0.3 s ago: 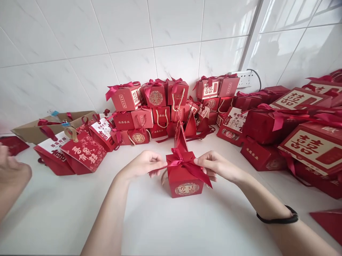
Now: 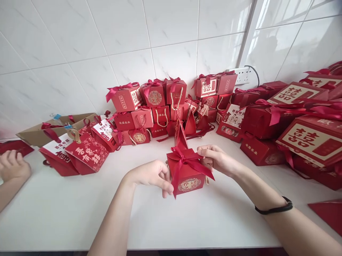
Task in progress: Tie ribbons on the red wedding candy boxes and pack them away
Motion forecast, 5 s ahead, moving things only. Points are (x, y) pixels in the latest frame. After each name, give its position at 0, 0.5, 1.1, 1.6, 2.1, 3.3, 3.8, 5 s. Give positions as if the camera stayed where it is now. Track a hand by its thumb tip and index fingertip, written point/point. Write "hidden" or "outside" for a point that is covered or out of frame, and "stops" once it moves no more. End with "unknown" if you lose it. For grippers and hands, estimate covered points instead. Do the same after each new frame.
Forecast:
red hexagonal candy box with ribbon bow: (186, 173) (183, 170) (186, 158) (185, 155) (184, 152) (187, 153) stops
left hand: (175, 191)/(167, 189) (177, 151)/(178, 148) (181, 158)/(181, 143) (177, 153)/(173, 155) (174, 152)/(170, 157) (175, 156)/(175, 156) (176, 155)/(176, 152) (175, 155)/(176, 153)
right hand: (196, 151)/(208, 158) (194, 154)/(202, 161) (197, 156)/(206, 160) (197, 153)/(204, 158) (195, 144)/(200, 149) (197, 141)/(199, 149) (194, 145)/(198, 151) (194, 146)/(198, 151)

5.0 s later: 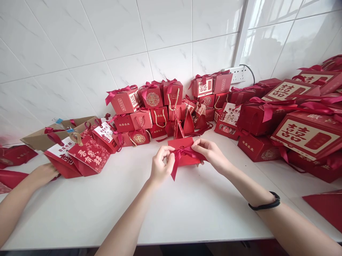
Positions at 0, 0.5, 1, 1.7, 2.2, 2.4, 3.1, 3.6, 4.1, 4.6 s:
red hexagonal candy box with ribbon bow: (184, 152) (182, 152) (185, 152) (181, 152) (176, 151) (175, 152) (179, 153) (180, 153) (183, 150) (184, 150)
left hand: (173, 154)/(173, 152) (180, 154)/(167, 138) (185, 159)/(172, 143) (179, 153)/(168, 143) (176, 150)/(165, 142) (176, 150)/(165, 142) (180, 153)/(167, 139) (170, 148)/(168, 152) (171, 148)/(169, 153) (171, 148)/(170, 154)
right hand: (190, 145)/(195, 149) (189, 144)/(192, 146) (193, 139)/(195, 142) (186, 151)/(188, 144) (190, 158)/(196, 164) (191, 168)/(196, 176) (189, 150)/(197, 157) (188, 148)/(193, 153) (192, 145)/(200, 150) (193, 144)/(202, 149)

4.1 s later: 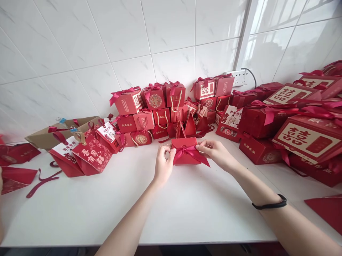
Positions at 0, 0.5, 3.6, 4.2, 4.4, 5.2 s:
red triangular floral candy box with strap handle: (181, 131) (181, 131) (181, 131) (181, 131) (181, 131) (194, 146)

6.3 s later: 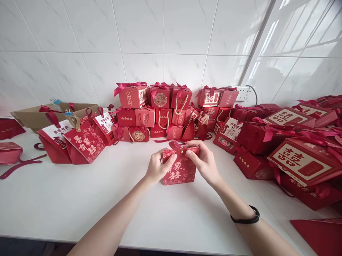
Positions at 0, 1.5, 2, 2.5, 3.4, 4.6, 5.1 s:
red triangular floral candy box with strap handle: (179, 166) (179, 168) (178, 168) (178, 168) (179, 168) (205, 158) (187, 169)
left hand: (175, 154)/(168, 162) (178, 157)/(176, 159) (179, 157)/(176, 158) (173, 153)/(175, 158) (175, 154)/(175, 157) (181, 167)/(184, 158) (177, 157)/(176, 146)
right hand: (187, 150)/(186, 147) (184, 153)/(181, 156) (186, 150)/(186, 155) (186, 150)/(186, 155) (186, 149)/(186, 154) (203, 137)/(195, 149) (194, 142)/(194, 148)

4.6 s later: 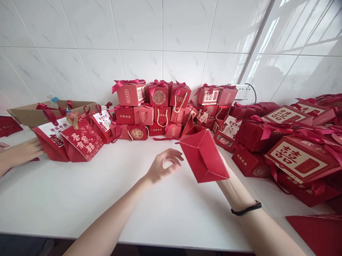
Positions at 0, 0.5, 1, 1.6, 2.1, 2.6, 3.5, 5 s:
red triangular floral candy box with strap handle: (204, 156) (185, 168) (183, 174) (182, 174) (182, 173) (245, 161) (184, 173) (178, 169)
left hand: (179, 165)/(182, 156) (175, 154)/(174, 144) (181, 160)/(176, 160) (182, 159)/(175, 164) (181, 159)/(174, 164) (171, 147)/(179, 157) (158, 145)/(173, 151) (178, 155)/(178, 156)
right hand: (201, 135)/(193, 147) (192, 140)/(193, 146) (187, 151)/(187, 154) (186, 150)/(184, 155) (189, 151)/(185, 146) (206, 141)/(204, 142) (192, 144)/(192, 153) (183, 153)/(181, 152)

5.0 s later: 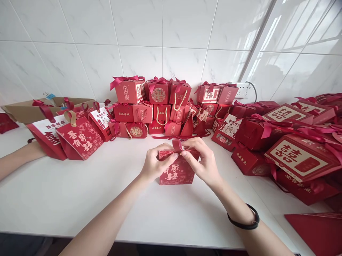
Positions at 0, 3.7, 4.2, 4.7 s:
red triangular floral candy box with strap handle: (177, 168) outside outside hidden
right hand: (182, 152)/(180, 150) outside unknown

